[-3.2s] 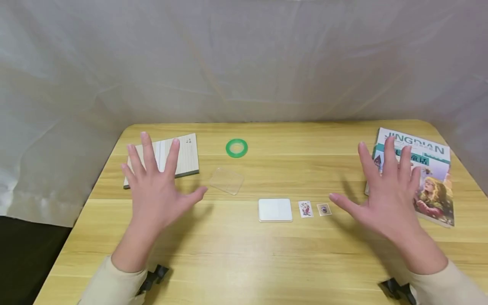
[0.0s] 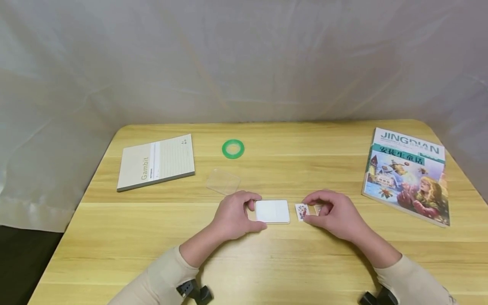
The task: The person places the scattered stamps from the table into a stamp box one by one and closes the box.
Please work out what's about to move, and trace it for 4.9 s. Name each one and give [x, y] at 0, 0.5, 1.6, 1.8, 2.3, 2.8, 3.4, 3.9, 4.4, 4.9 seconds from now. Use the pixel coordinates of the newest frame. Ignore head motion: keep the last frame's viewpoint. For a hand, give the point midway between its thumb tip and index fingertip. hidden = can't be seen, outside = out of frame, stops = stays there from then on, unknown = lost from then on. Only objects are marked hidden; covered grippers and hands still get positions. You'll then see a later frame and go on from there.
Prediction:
white stamp with red picture: [302, 211] [303, 212] [296, 212] [289, 211] [273, 210] [268, 211] stops
right hand: [305, 211] [306, 212] [299, 212] [293, 210] [276, 210] [271, 211] stops

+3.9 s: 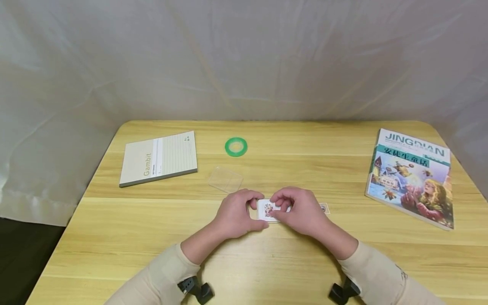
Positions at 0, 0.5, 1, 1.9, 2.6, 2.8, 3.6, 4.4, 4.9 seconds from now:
right hand: [272, 209] [272, 209] [271, 209] [291, 206] [313, 206] [320, 207] [323, 207] [324, 210] [324, 211]

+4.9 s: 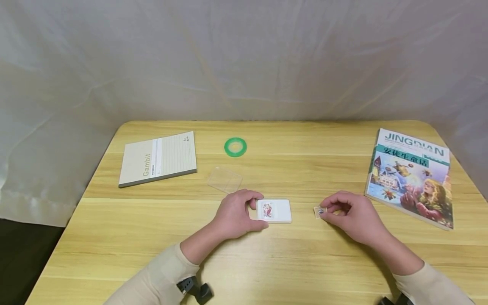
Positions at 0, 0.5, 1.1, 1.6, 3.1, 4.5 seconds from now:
small tan stamp: [320, 212] [311, 211] [292, 210] [287, 209] stops
right hand: [323, 211] [313, 210] [294, 210] [289, 208] [285, 208] [290, 212]

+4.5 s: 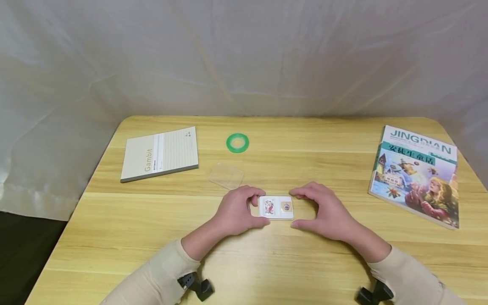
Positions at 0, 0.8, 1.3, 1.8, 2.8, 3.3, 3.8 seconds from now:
clear plastic box lid: [226, 175] [226, 175] [226, 175] [227, 177] [227, 175] [229, 173] [242, 177]
left hand: [268, 209] [268, 209] [251, 194] [234, 178] [230, 176] [231, 176] [242, 178]

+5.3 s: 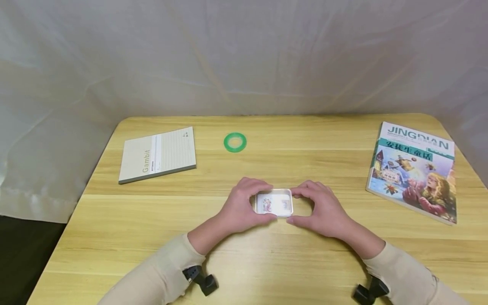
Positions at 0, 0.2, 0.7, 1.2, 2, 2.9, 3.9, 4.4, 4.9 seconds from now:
left hand: [276, 204] [277, 205] [277, 206] [277, 207] [277, 208] [263, 207] stops

